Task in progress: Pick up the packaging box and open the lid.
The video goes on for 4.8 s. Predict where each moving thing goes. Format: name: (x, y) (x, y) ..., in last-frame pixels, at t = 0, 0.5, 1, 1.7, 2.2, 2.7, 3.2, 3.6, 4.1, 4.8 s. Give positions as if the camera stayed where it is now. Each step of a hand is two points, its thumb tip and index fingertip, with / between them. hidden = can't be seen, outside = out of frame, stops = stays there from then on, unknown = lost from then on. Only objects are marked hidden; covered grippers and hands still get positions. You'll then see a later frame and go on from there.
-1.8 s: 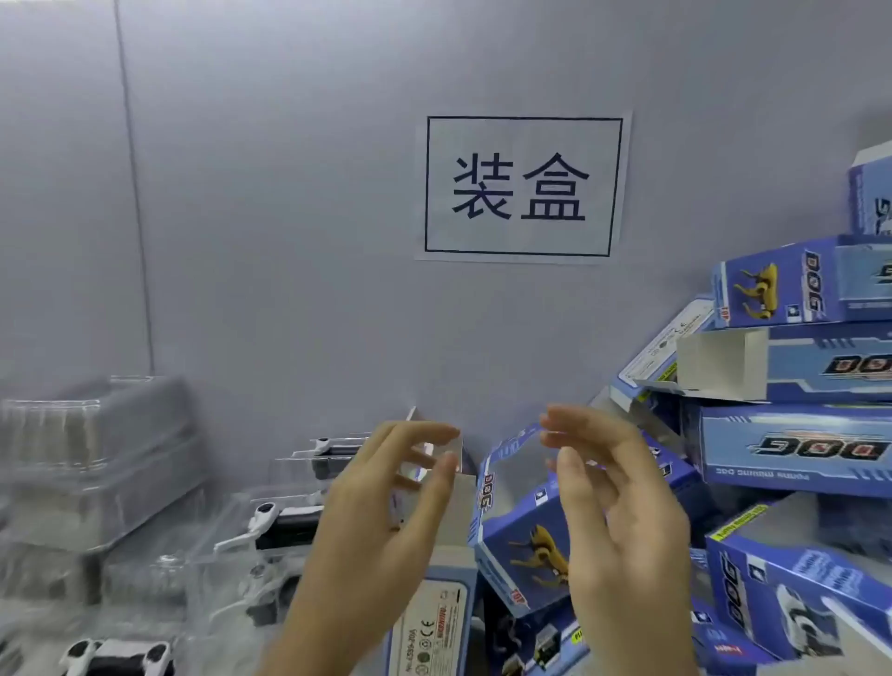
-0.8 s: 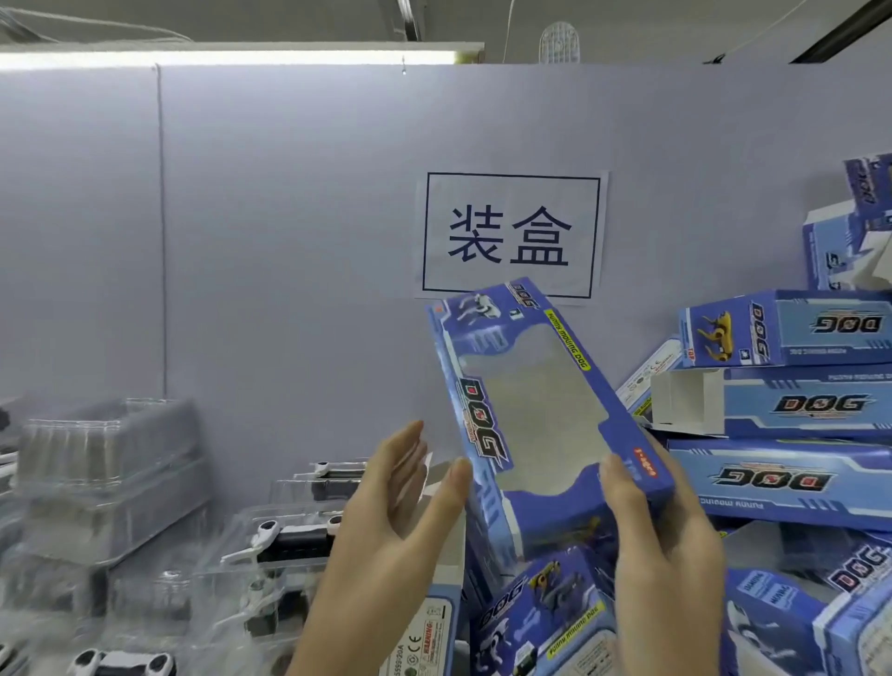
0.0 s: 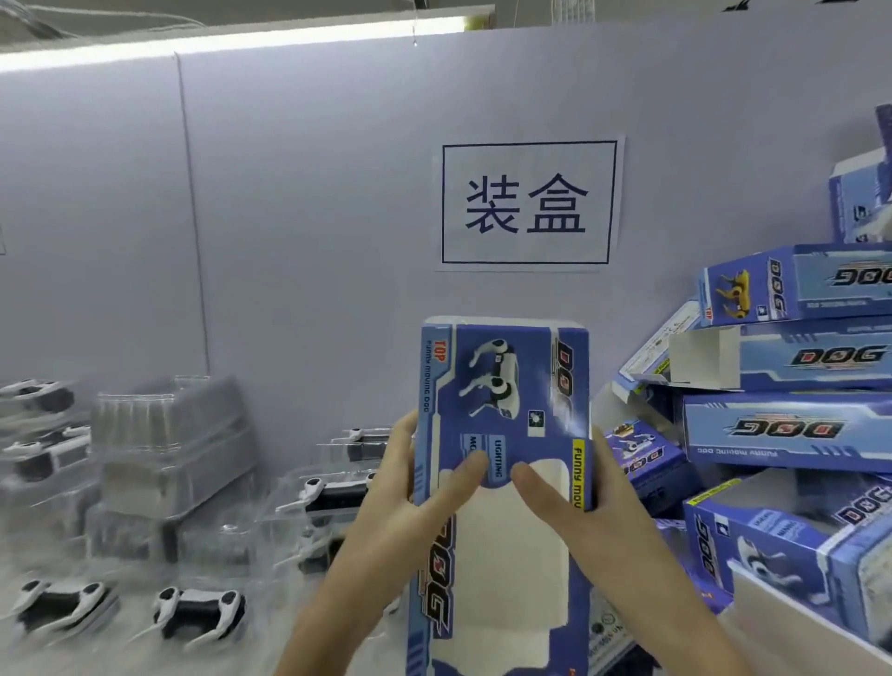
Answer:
blue DOG box with white dog on its lid: (502, 516) (492, 570) (480, 618) outside (438, 614) (438, 614) (438, 614) (438, 614) (438, 614) (436, 628)
clear plastic shell with toy dog: (334, 496) (334, 496) (334, 496) (334, 496) (334, 496) (334, 466) (407, 381) (495, 460) (549, 505) (567, 447)
left hand: (489, 475)/(463, 408) (476, 519)/(455, 464) (474, 603)/(433, 494) outside/(434, 552) (333, 547)/(292, 460) (330, 513)/(305, 454) (418, 472)/(371, 360) (488, 534)/(464, 418) (491, 526)/(533, 431) (420, 634)/(431, 550)
right hand: (522, 481)/(539, 408) (525, 579)/(570, 496) (492, 627)/(559, 522) (472, 631)/(523, 538) (512, 592)/(521, 581) (570, 597)/(546, 566) (605, 428)/(623, 382) (558, 442)/(547, 442) (572, 463)/(557, 439) (583, 451)/(572, 440)

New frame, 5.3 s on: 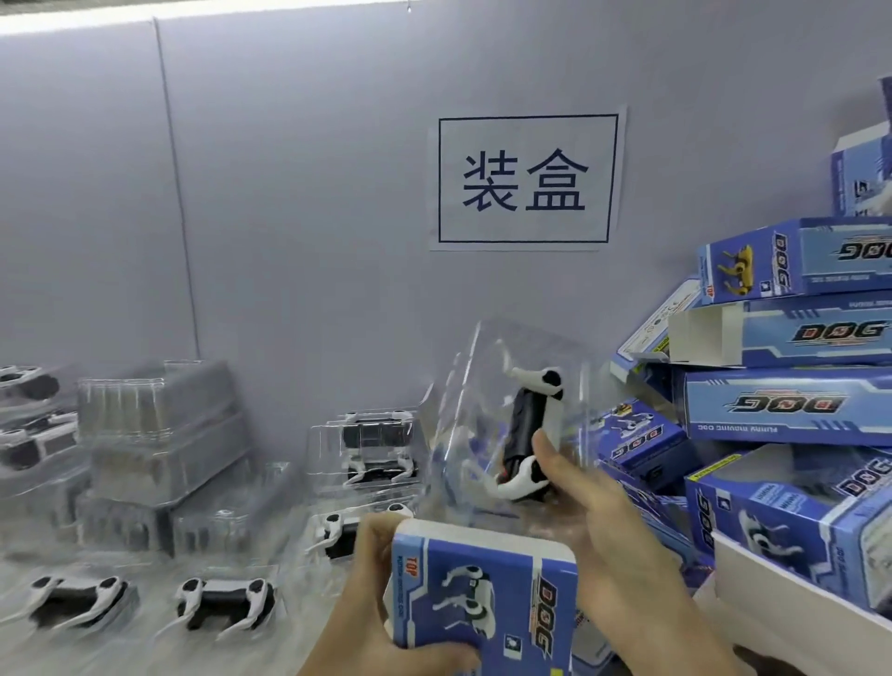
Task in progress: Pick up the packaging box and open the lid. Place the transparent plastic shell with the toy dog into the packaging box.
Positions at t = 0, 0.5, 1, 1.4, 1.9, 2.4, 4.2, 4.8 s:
blue DOG box with white dog on its lid: (482, 627) (488, 642) (485, 634) (502, 654) (503, 659) (501, 668) outside outside
clear plastic shell with toy dog: (521, 435) (501, 470) (483, 503) (506, 505) outside outside (540, 616) (512, 604)
left hand: (481, 660)/(431, 533) (477, 641)/(418, 506) (478, 632)/(411, 498) (494, 639)/(433, 500) (496, 610)/(450, 517) (489, 605)/(454, 525) (496, 630)/(499, 569) (465, 591)/(483, 577)
right hand: (534, 448)/(507, 449) (500, 526)/(515, 452) (482, 597)/(536, 437) (595, 571)/(570, 469) (549, 614)/(525, 538) (547, 612)/(556, 524) (589, 643)/(632, 525) (559, 608)/(558, 612)

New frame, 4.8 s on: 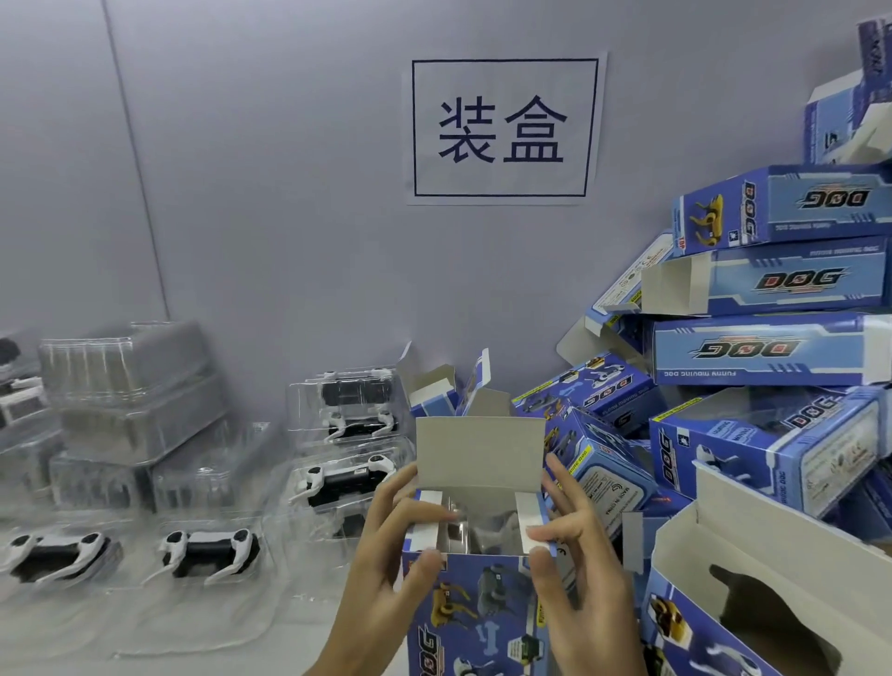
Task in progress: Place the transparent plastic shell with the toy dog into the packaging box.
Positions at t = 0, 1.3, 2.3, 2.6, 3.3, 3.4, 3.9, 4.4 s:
left hand: (441, 524)/(459, 512) (432, 522)/(447, 501) (467, 539)/(477, 504) (477, 541)/(481, 515) (445, 522)/(454, 507) (446, 523)/(453, 506) (442, 533)/(443, 518) (444, 539)/(446, 527)
right hand: (528, 534)/(528, 538) (523, 547)/(545, 503) (515, 544)/(512, 521) (519, 548)/(513, 518) (534, 526)/(522, 510) (537, 525)/(522, 504) (525, 544)/(520, 535) (512, 547)/(520, 548)

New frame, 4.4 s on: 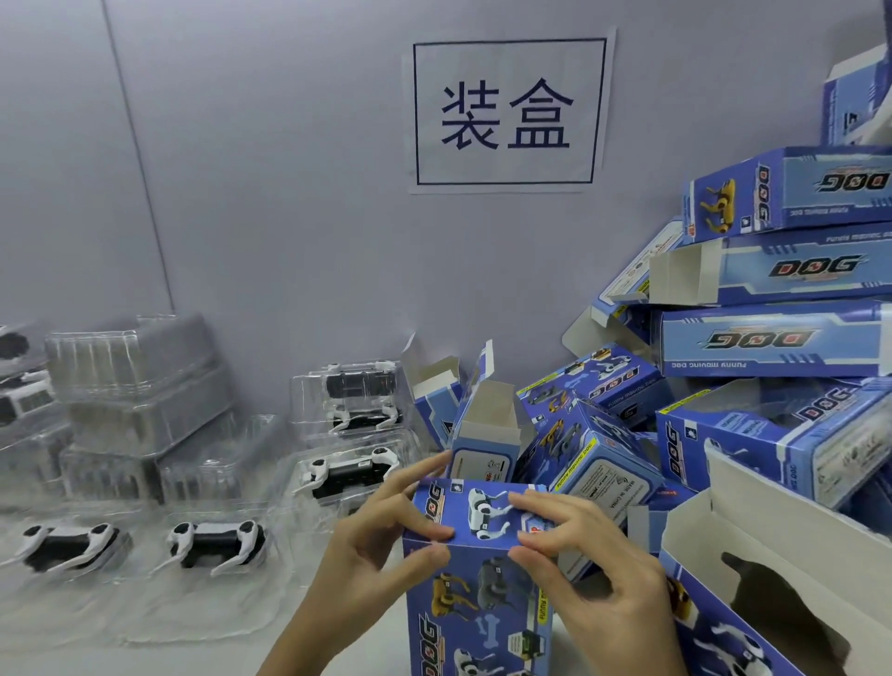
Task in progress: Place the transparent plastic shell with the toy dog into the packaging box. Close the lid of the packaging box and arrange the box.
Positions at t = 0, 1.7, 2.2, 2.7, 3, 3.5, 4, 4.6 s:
blue DOG box with white dog on its lid: (481, 591) (438, 489) (808, 521) outside outside hidden hidden hidden
clear plastic shell with toy dog: hidden (442, 473) (799, 501) outside outside hidden hidden hidden
blue DOG box with yellow dog on its lid: (778, 592) (778, 592) (778, 592) (778, 592) (778, 592) (722, 651) (586, 626) (550, 608)
left hand: (446, 533)/(448, 521) (409, 537)/(350, 435) unknown
right hand: (514, 541)/(522, 543) (494, 544)/(536, 429) unknown

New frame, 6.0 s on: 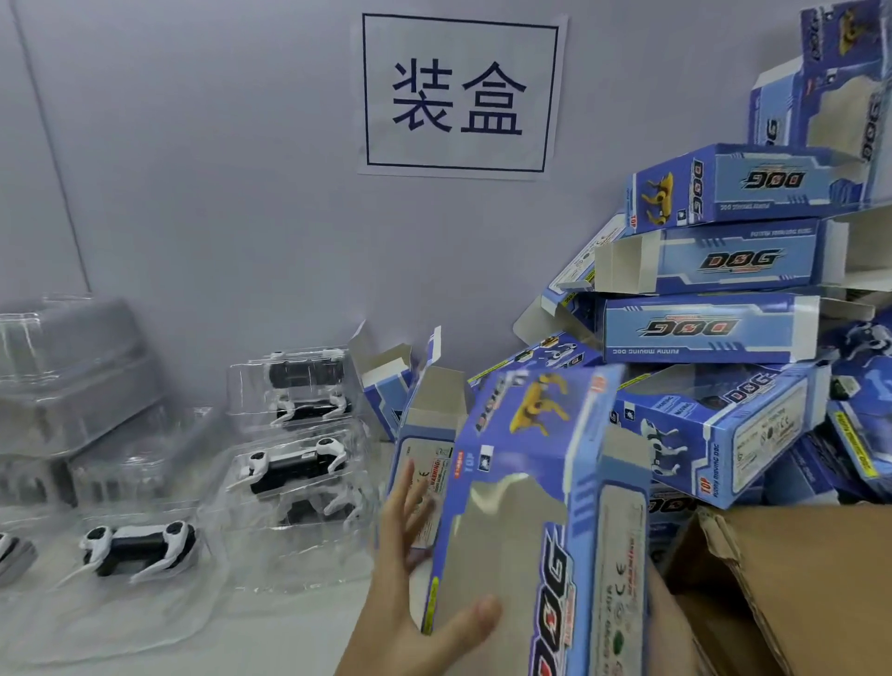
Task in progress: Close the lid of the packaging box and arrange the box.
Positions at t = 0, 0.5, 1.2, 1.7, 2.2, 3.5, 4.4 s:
blue DOG box with yellow dog on its lid: (537, 557) (499, 542) (461, 567) (466, 568) (462, 572) (443, 566) (449, 566)
clear plastic shell with toy dog: (293, 467) (293, 467) (293, 467) (292, 465) (295, 467) (291, 444) (511, 362)
left hand: (503, 609)/(435, 455) (472, 560)/(428, 455) (422, 590)/(409, 505) (317, 475)/(306, 456) (336, 505)/(318, 493) (323, 484)/(310, 466) (481, 391)/(496, 363)

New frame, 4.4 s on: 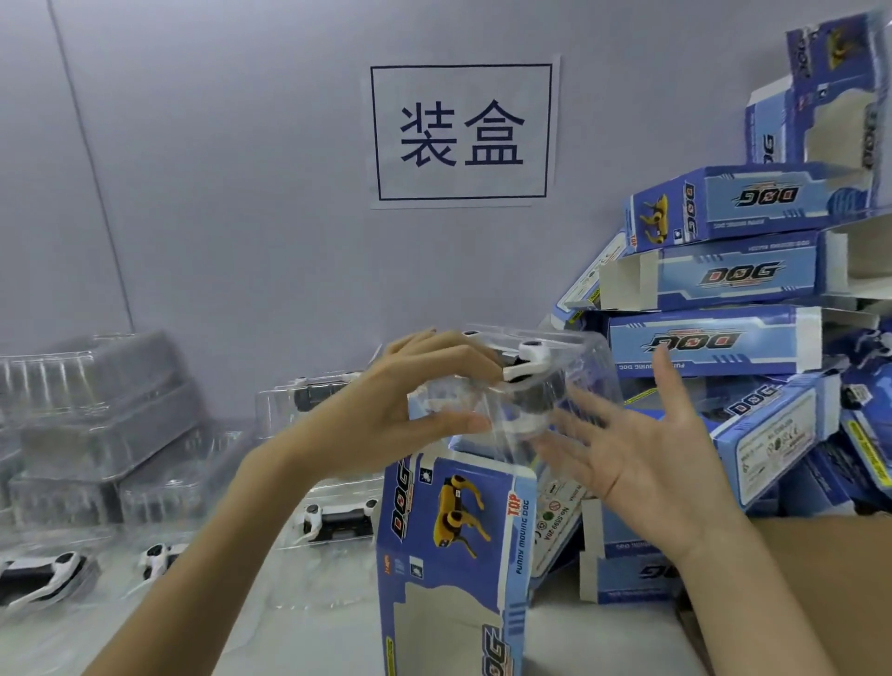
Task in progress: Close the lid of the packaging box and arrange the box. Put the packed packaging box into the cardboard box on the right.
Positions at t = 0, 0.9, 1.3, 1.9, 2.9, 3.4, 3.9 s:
blue DOG box with yellow dog on its lid: (454, 574) (454, 574) (470, 550) (421, 586) (437, 572) (435, 585) (456, 602)
clear plastic shell with toy dog: (513, 383) (554, 354) (601, 337) (522, 414) (509, 445) (523, 404) (494, 408)
left hand: (485, 412)/(498, 385) (468, 413)/(523, 382) (485, 500)/(443, 417) (421, 573)/(373, 449) (451, 552)/(409, 433) (398, 489)/(377, 414) (398, 491)/(375, 427)
right hand: (650, 343)/(552, 383) (595, 393)/(587, 363) (647, 384)/(643, 359) (588, 415)/(555, 392) (544, 425)/(560, 382) (571, 403)/(568, 337) (549, 385)/(514, 308)

